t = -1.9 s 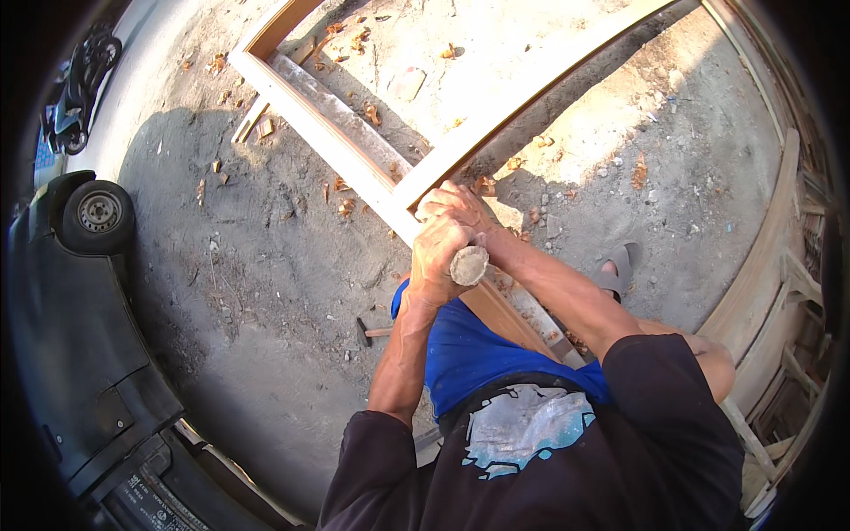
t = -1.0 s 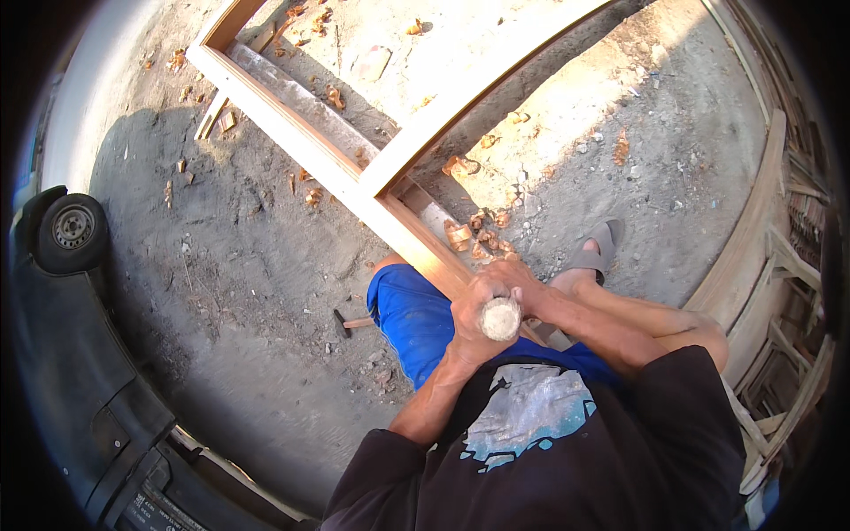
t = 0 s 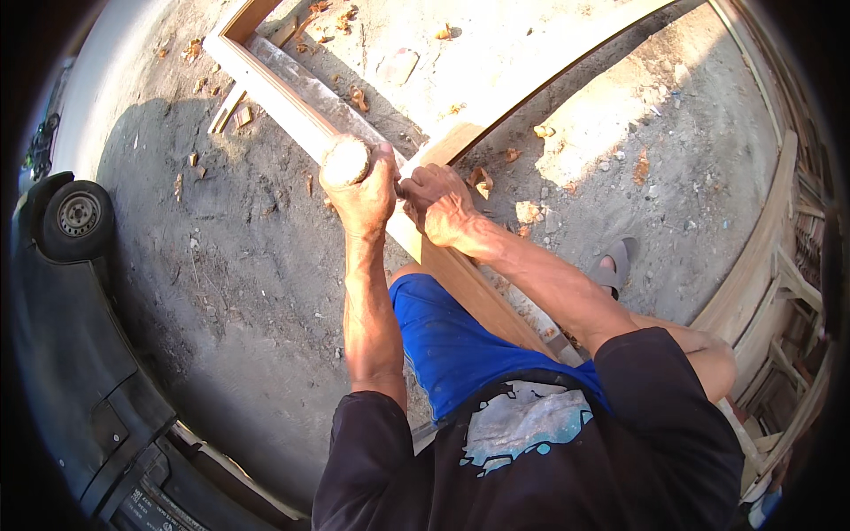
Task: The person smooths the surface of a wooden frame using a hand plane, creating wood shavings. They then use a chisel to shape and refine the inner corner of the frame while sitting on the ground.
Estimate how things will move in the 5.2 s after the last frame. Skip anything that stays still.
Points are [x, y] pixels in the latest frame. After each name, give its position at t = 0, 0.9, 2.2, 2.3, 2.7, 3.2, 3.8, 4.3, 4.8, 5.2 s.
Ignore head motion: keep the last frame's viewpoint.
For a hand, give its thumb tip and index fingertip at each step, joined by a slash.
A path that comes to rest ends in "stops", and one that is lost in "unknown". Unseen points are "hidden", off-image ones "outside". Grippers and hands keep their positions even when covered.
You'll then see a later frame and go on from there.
wood chisel with dark handle: [381, 179] [486, 275] [393, 199] [437, 244] [400, 195] [557, 253] [522, 270] [450, 252] [518, 216] [528, 204]
left hand: [385, 151]/[379, 162] [495, 245]/[483, 250] [400, 172]/[390, 176] [442, 213]/[429, 218] [430, 173]/[419, 183] [467, 261]/[434, 225] [364, 199]/[355, 185] [363, 190]/[367, 189] [349, 190]/[365, 181] [348, 195]/[360, 197]
right hand: [412, 205]/[409, 196] [505, 310]/[511, 294] [422, 222]/[424, 215] [460, 267]/[461, 253] [423, 209]/[422, 201] [554, 265]/[542, 239] [535, 316]/[532, 267] [467, 296]/[467, 258] [522, 267]/[520, 223] [530, 248]/[535, 210]

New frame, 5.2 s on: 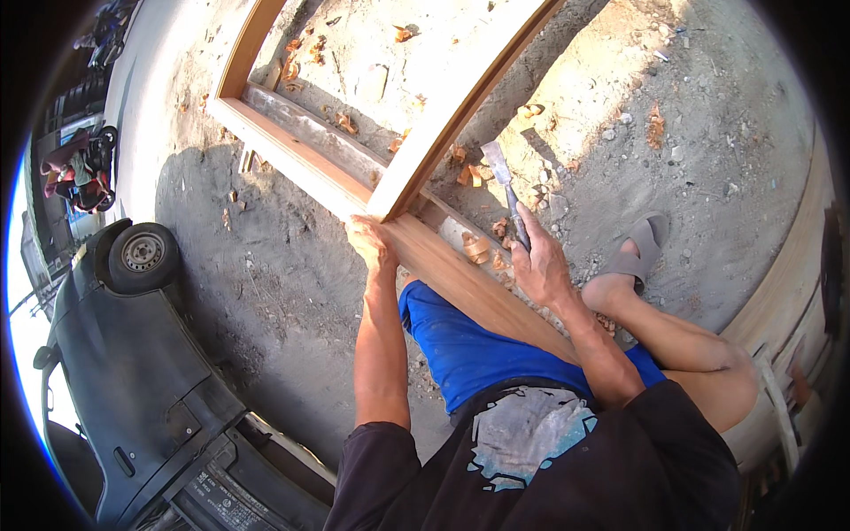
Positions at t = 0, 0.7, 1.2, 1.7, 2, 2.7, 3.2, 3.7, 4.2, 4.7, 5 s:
wood chisel with dark handle: [511, 199] [533, 244] [513, 292] [407, 251] [405, 249] [383, 227] [412, 252] [436, 267] [387, 240] [346, 221] [429, 266]
left hand: [355, 214]/[369, 213] [358, 206]/[347, 212] [514, 285]/[498, 241] [381, 214]/[382, 222] [379, 222]/[381, 237] [363, 202]/[370, 220] [384, 226]/[386, 242] [407, 238]/[407, 251] [364, 223]/[365, 237] [321, 206]/[322, 216] [405, 239]/[401, 249]
right hand: [519, 246]/[521, 204] [533, 283]/[532, 246] [500, 340]/[506, 281] [463, 275]/[458, 251] [445, 262]/[440, 252] [425, 241]/[417, 231] [448, 266]/[449, 251] [467, 280]/[468, 264] [433, 252]/[434, 237] [394, 220]/[393, 212] [471, 281]/[471, 265]

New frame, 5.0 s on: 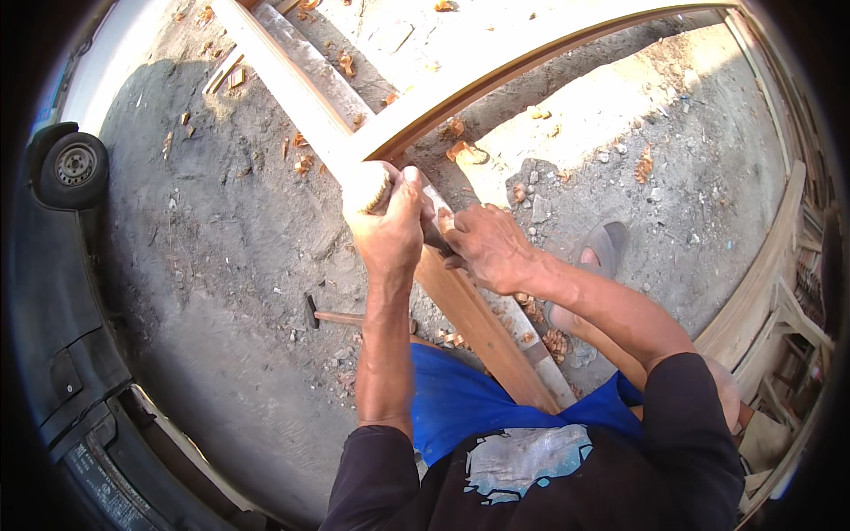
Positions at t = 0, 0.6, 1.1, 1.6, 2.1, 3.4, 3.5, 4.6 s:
wood chisel with dark handle: [414, 222] [380, 179] [370, 184] [501, 287] [434, 242] [531, 251] [535, 259] [510, 348]
left hand: [414, 167]/[404, 179] [382, 129]/[381, 146] [373, 147]/[367, 162] [517, 324]/[531, 288] [402, 238]/[401, 225] [487, 260]/[516, 208] [497, 265]/[531, 216] [546, 359]/[538, 367]
right hand: [447, 260]/[452, 242] [420, 215]/[424, 203] [412, 226]/[414, 208] [506, 275]/[477, 269] [443, 267]/[447, 224] [540, 277]/[527, 236] [541, 276]/[527, 237] [474, 314]/[474, 297]

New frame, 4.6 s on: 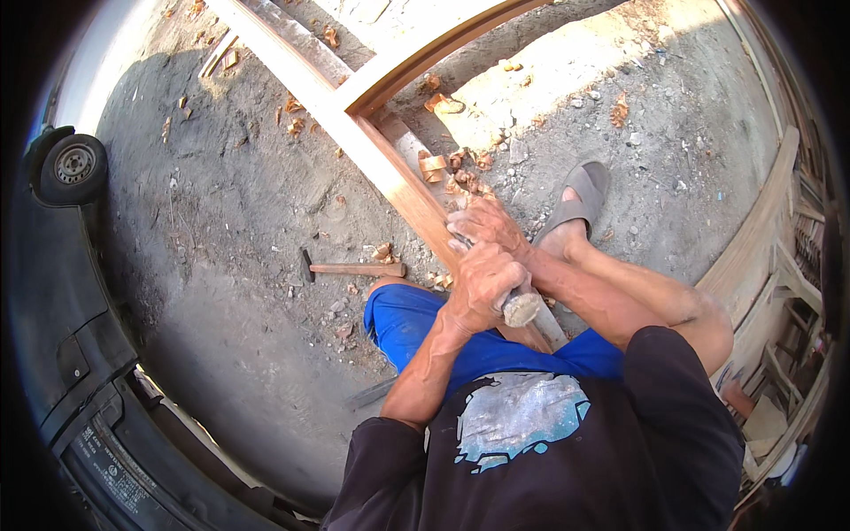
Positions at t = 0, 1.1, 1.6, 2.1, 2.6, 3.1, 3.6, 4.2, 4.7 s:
wood chisel with dark handle: [491, 272] [569, 306] [550, 257] [489, 237] [462, 243] [462, 235] [582, 143] [674, 219] [366, 306]
left hand: [527, 278]/[517, 282] [567, 345]/[590, 323] [393, 127]/[353, 117] [351, 154]/[359, 151] [357, 154]/[359, 154] [365, 150]/[368, 149] [399, 137]/[356, 125] [382, 122]/[352, 110] [364, 292]/[365, 277]
right hand: [457, 245]/[455, 228] [582, 278]/[563, 260] [547, 282]/[552, 241] [516, 293]/[511, 240] [476, 284]/[474, 237] [473, 273]/[470, 224] [574, 169]/[591, 146] [659, 228]/[670, 223] [447, 334]/[434, 294]

